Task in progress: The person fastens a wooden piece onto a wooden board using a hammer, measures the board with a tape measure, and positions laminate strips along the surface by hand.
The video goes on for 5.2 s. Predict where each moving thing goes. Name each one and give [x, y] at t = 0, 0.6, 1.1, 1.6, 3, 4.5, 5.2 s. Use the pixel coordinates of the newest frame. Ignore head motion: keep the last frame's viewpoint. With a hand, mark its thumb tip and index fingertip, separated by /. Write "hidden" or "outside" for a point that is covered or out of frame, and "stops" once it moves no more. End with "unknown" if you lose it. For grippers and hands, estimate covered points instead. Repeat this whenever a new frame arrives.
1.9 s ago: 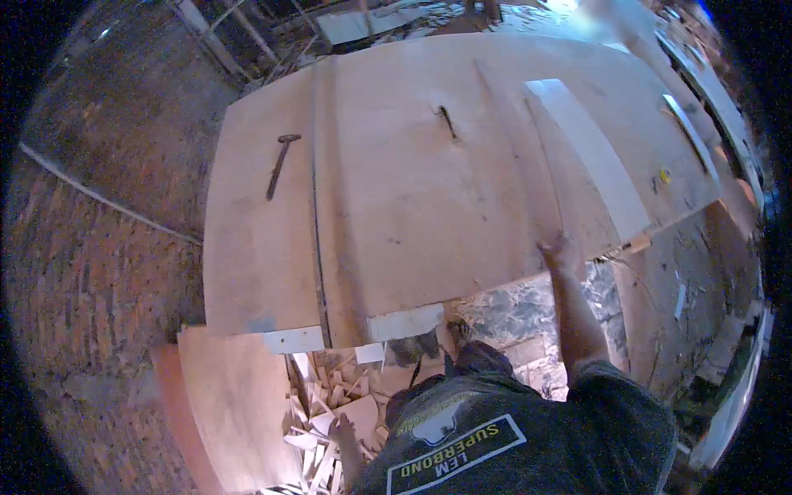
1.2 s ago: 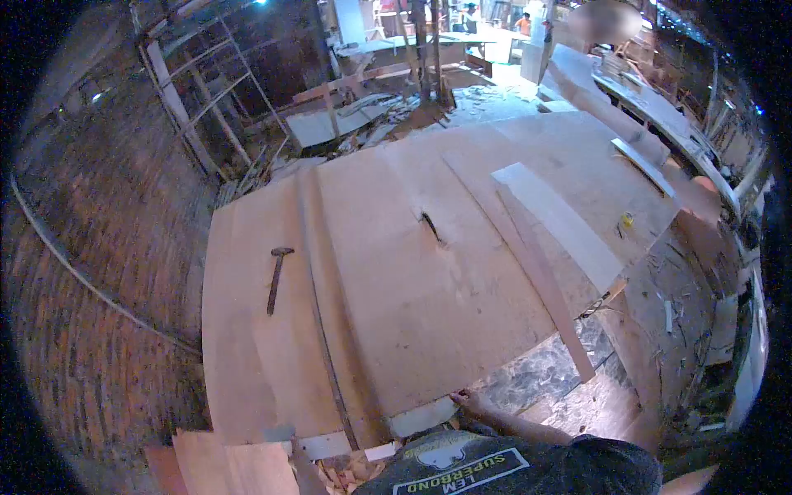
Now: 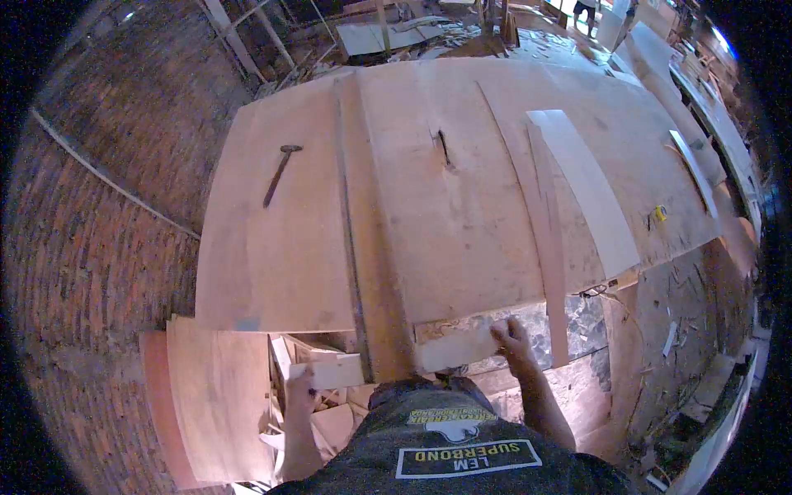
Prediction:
hammer with wooden handle: [278, 172] [278, 172] [278, 172] [283, 167] [253, 361] [429, 244] [412, 257]
T-shaped wooden guide fence: [370, 254] [449, 231] [389, 190] [404, 176] [447, 217] [395, 237] [386, 232]
left hand: [308, 368]/[310, 370] [370, 364]/[357, 370] [264, 235]/[254, 234] [285, 195]/[280, 191] [267, 373]/[269, 379] [397, 319]/[341, 317] [399, 320]/[343, 319]
right hand: [494, 327]/[495, 327] [516, 317]/[528, 309] [462, 324]/[480, 318] [477, 325]/[481, 325] [465, 358]/[471, 319] [448, 257]/[441, 246] [435, 266]/[423, 253]

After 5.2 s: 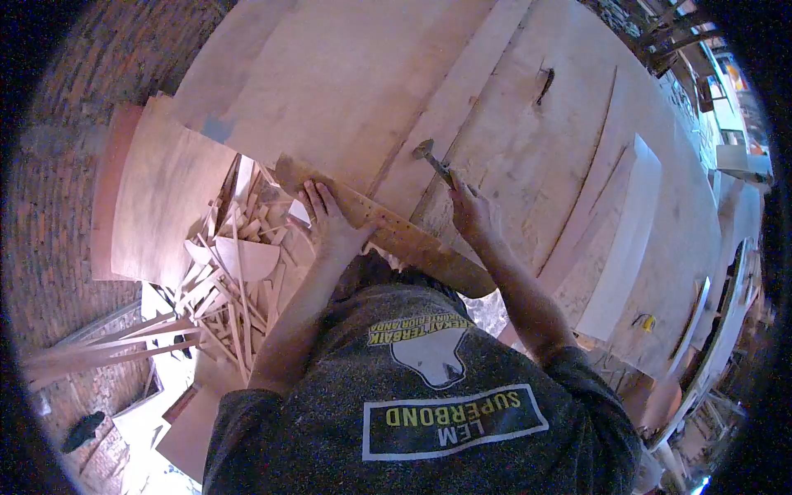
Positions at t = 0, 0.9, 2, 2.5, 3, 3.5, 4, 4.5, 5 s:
hammer with wooden handle: [441, 171] [518, 222] [387, 95] [342, 147] [378, 100] [426, 27] [424, 36] [458, 59] [607, 276]
T-shaped wooden guide fence: [433, 124] [460, 99] [306, 170] [301, 189] [313, 166] [323, 155] [321, 155] [333, 121] [347, 31]
left hand: [377, 223]/[318, 185] [374, 221]/[380, 221] [205, 331]/[213, 324] [208, 334]/[216, 328] [210, 327]/[217, 321] [211, 325]/[218, 321] [209, 319]/[215, 315] [208, 259]/[211, 256] [203, 185]/[182, 180]
right hand: [456, 196]/[454, 173] [519, 259]/[527, 252] [399, 130]/[402, 104] [378, 178]/[361, 154] [402, 137]/[395, 110] [427, 54]/[434, 34] [438, 61]/[436, 42] [467, 96]/[468, 81] [594, 285]/[601, 281]

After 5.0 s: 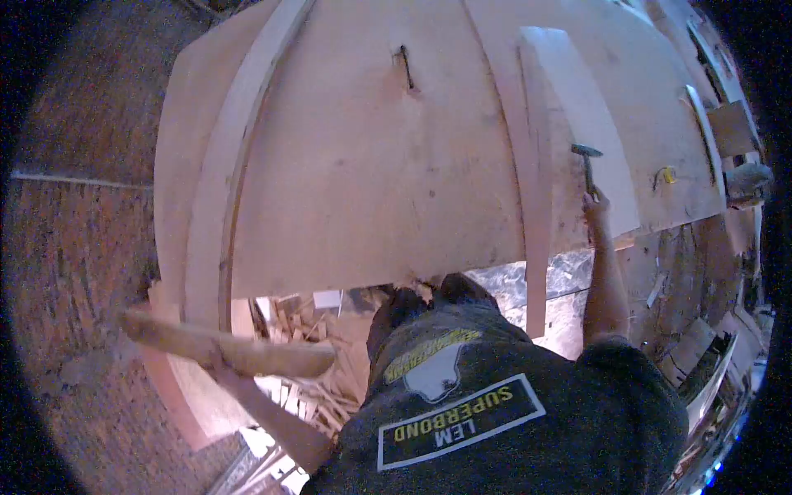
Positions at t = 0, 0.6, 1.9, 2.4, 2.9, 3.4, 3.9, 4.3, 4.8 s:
hammer with wooden handle: [589, 174] [590, 201] stops
T-shaped wooden guide fence: [223, 173] [290, 123] [372, 141] [362, 144] [358, 148] [371, 124] [388, 133] [384, 139] [381, 142]
yellow tape measure: [667, 176] [667, 176] [667, 176] [667, 176] [667, 176] [667, 176] [663, 173] [647, 203] [526, 304]
long pinkish-brown laminate strip: [511, 111] [511, 111] [511, 111] [535, 136] [571, 116] [559, 101] stops
shorter pinkish-brown laminate strip: [540, 186] [540, 186] [546, 177] [534, 163] stops
left hand: [212, 345]/[200, 348] [265, 282]/[256, 267] [400, 319]/[413, 294] [409, 320]/[412, 292] [426, 316]/[420, 290] [524, 291]/[524, 277] [536, 304]/[533, 292] [543, 282]/[538, 271] [505, 301]/[497, 295]
right hand: [583, 193]/[587, 182] [474, 353]/[478, 255] [529, 321]/[554, 304] [549, 308]/[567, 286] [587, 250]/[602, 230] [670, 196]/[678, 190] [658, 173]/[663, 170] [656, 193]/[640, 193] [516, 314]/[515, 287]

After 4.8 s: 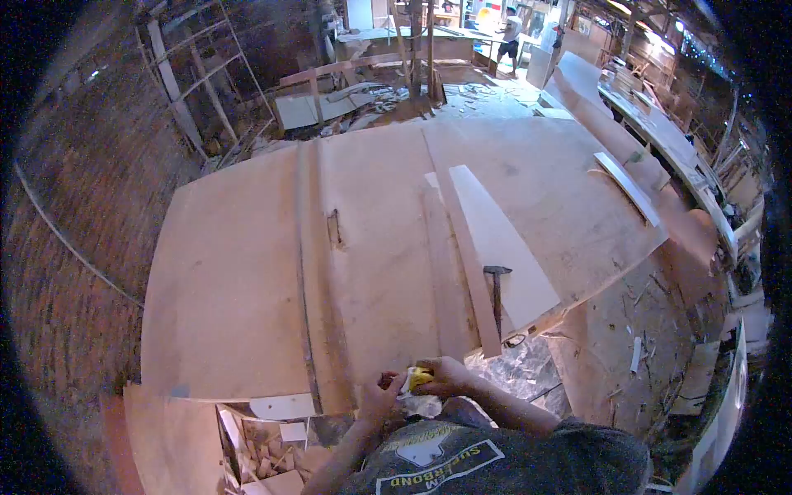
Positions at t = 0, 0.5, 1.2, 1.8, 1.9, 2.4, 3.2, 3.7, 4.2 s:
T-shaped wooden guide fence: [318, 291] [318, 291] [318, 291] [318, 291] [318, 281] [319, 279] [321, 273] [324, 282] [331, 293]
yellow tape measure: [420, 377] [380, 383] [378, 337] [405, 302] [409, 297] [409, 295] [431, 292] [437, 284] [411, 237]
left hand: [402, 379]/[399, 378] [373, 382]/[371, 383] [328, 341]/[324, 337] [261, 360]/[243, 362] [259, 368]/[244, 373] [280, 346]/[265, 350] [286, 340]/[275, 347] [281, 356]/[274, 363] [265, 404]/[269, 408]
right hand: [415, 389]/[415, 371] [387, 392]/[381, 379] [370, 346]/[375, 342] [392, 306]/[393, 305] [400, 298]/[402, 298] [396, 297]/[400, 294] [420, 291]/[425, 291] [426, 282]/[430, 285] [402, 237]/[408, 237]

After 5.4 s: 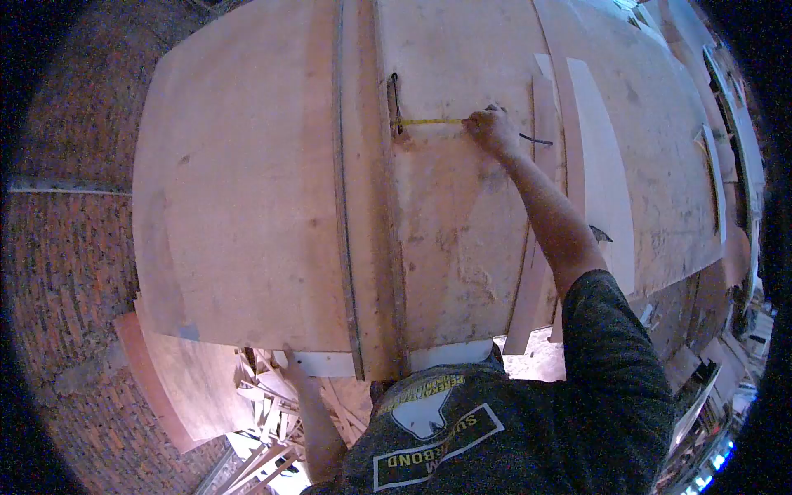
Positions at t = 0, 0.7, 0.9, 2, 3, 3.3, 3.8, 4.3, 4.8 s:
hammer with wooden handle: [599, 236] [599, 236] [599, 236] [599, 236] [599, 236] [599, 236] [599, 236] [599, 236] [589, 268]
T-shaped wooden guide fence: [365, 192] [365, 193] [365, 194] [370, 198] [368, 198] [370, 194] [362, 205] [348, 201] [348, 201]
yellow tape measure: [483, 121] [482, 121] [482, 121] [481, 120] [482, 119] [482, 120] [549, 188] [640, 249] [639, 243]
left hand: [286, 348]/[281, 343] [285, 348]/[278, 345] [286, 347]/[280, 344] [298, 346]/[282, 349] [297, 346]/[279, 342] [293, 346]/[281, 346] [292, 346]/[279, 343] [272, 364]/[258, 368] [376, 329]/[326, 334]
right hand: [468, 123]/[472, 122] [468, 121]/[474, 121] [467, 122]/[473, 121] [468, 122]/[472, 120] [466, 122]/[470, 120] [468, 123]/[472, 121] [537, 185]/[539, 181] [634, 243]/[639, 245] [589, 254]/[598, 247]

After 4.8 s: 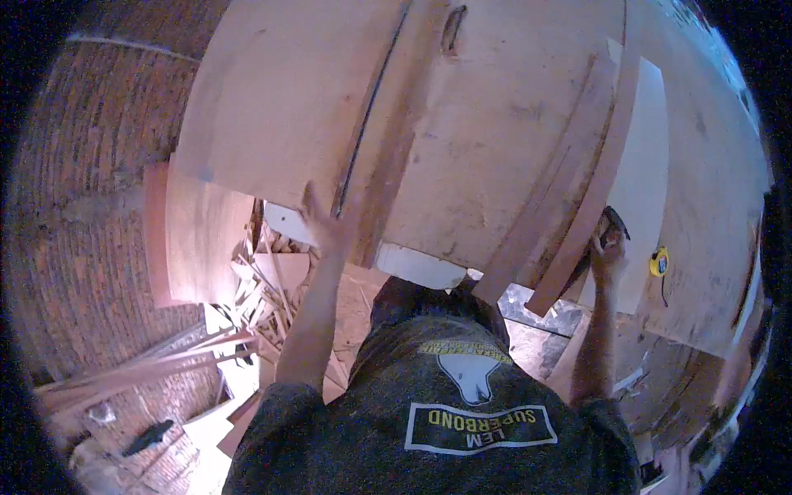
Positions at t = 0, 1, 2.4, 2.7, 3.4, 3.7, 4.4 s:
hammer with wooden handle: [594, 251] [389, 185] [495, 119] [559, 119] outside outside [563, 17]
T-shaped wooden guide fence: [387, 136] [372, 144] [386, 105] [401, 70] [411, 55] [408, 52] [409, 66]
left hand: [356, 200]/[310, 183] [386, 194]/[329, 175] [404, 173]/[341, 147] [429, 100]/[372, 78] [422, 95]/[371, 76] stops
right hand: [598, 234]/[611, 234] [407, 201]/[391, 180] [488, 146]/[494, 122] [557, 159]/[561, 146] outside outside [562, 33]/[568, 27]

